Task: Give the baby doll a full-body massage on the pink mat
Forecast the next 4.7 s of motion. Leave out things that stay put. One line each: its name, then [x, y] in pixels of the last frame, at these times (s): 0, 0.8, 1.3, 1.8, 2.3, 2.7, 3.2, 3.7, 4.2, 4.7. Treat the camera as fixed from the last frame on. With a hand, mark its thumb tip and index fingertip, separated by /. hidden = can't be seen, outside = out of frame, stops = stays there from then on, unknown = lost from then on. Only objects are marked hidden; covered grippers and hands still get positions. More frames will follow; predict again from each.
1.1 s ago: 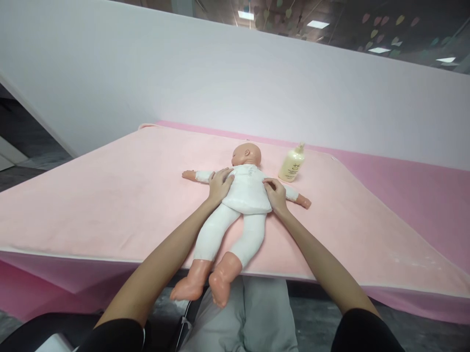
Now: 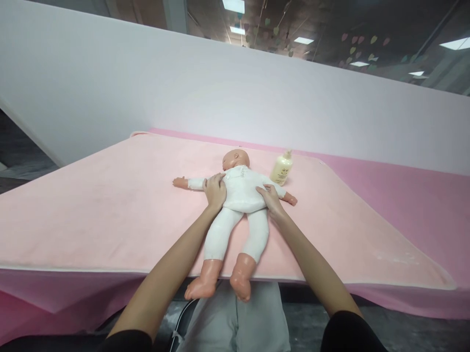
left hand: [221, 182]/[227, 175] [231, 184]/[238, 184] [230, 185]/[237, 184] [230, 185]/[238, 184] [240, 183]/[243, 180] [240, 182]/[241, 183] [240, 202]/[246, 192] [239, 198]/[244, 196] [233, 184]/[237, 177] [239, 189]/[241, 186]
right hand: [257, 187]/[262, 186] [288, 160]/[285, 162] [300, 156]/[299, 150] [295, 153]/[297, 146] [258, 184]/[258, 174] [252, 204]/[254, 199] [253, 204]/[253, 201] [253, 195]/[248, 186] [251, 191]/[249, 190] [255, 179]/[250, 176]

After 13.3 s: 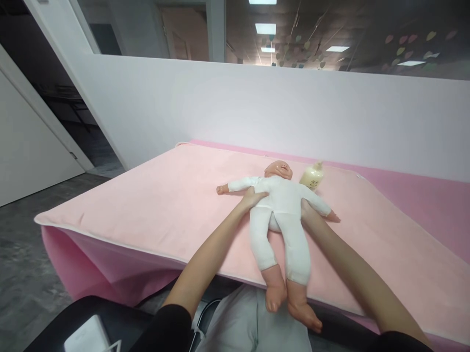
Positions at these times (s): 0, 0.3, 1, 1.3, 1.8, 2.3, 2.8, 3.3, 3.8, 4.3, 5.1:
left hand: [269, 193]/[266, 188] [270, 193]/[260, 197] [270, 197]/[257, 204] [269, 194]/[260, 199] [279, 165]/[277, 160] [276, 167]/[275, 163] [275, 168]/[274, 161] [271, 166]/[275, 161] [275, 166]/[275, 161] [270, 167]/[275, 162] [275, 166]/[276, 162]

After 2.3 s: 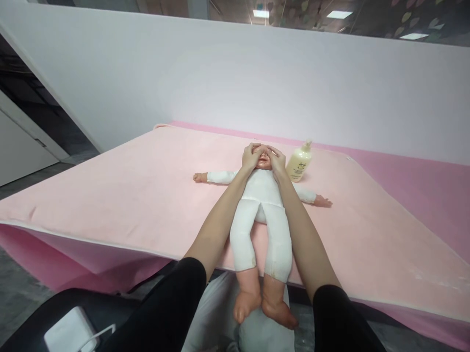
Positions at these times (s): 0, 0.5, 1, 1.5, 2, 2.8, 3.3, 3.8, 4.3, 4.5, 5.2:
left hand: [262, 150]/[261, 146] [261, 151]/[261, 143] [257, 149]/[262, 144] [261, 149]/[262, 144] [256, 150]/[262, 144] [261, 149]/[262, 144] [256, 150]/[262, 144] [254, 152]/[260, 145] [265, 165]/[257, 147] [265, 166]/[256, 148] [260, 162]/[256, 148]
right hand: [267, 149]/[266, 146] [266, 150]/[269, 145] [269, 151]/[269, 145] [265, 150]/[269, 146] [271, 151]/[269, 147] [266, 150]/[269, 147] [271, 151]/[269, 147] [272, 151]/[270, 148] [268, 161]/[273, 152] [264, 164]/[274, 152] [268, 162]/[273, 153]

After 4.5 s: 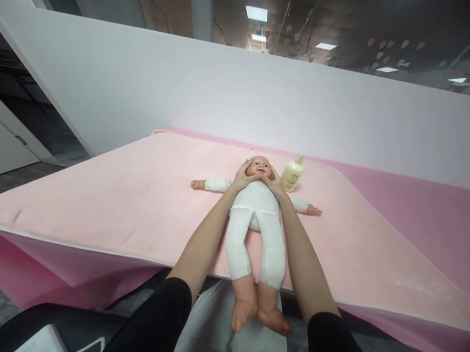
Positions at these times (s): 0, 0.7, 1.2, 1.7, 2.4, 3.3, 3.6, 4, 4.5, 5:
left hand: [261, 175]/[253, 158] [257, 171]/[253, 158] [250, 163]/[251, 160] [260, 172]/[252, 158] [256, 167]/[253, 158] [258, 170]/[251, 158] [256, 168]/[251, 158] [254, 165]/[252, 159] [260, 172]/[253, 158] [258, 170]/[252, 158]
right hand: [260, 173]/[270, 163] [264, 172]/[269, 163] [272, 167]/[268, 164] [262, 172]/[269, 163] [267, 168]/[270, 162] [263, 171]/[270, 163] [266, 169]/[270, 163] [269, 168]/[270, 163] [262, 172]/[269, 163] [263, 171]/[270, 163]

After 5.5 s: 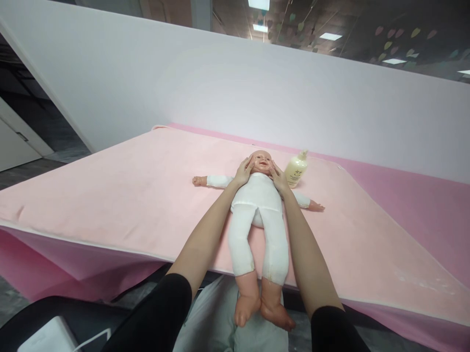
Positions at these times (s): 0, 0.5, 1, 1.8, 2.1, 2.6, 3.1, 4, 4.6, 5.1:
left hand: [254, 161]/[254, 155] [245, 154]/[249, 149] [286, 144]/[304, 148] [278, 151]/[299, 151] [278, 152]/[300, 152] [280, 153]/[302, 153] [279, 153]/[297, 151] stops
right hand: [269, 166]/[271, 159] [274, 171]/[270, 167] [316, 143]/[306, 140] [315, 146]/[304, 144] [314, 147]/[303, 145] [315, 147]/[306, 143] [315, 149]/[306, 145] [313, 148]/[303, 146] [311, 150]/[302, 146] [314, 148]/[307, 143]

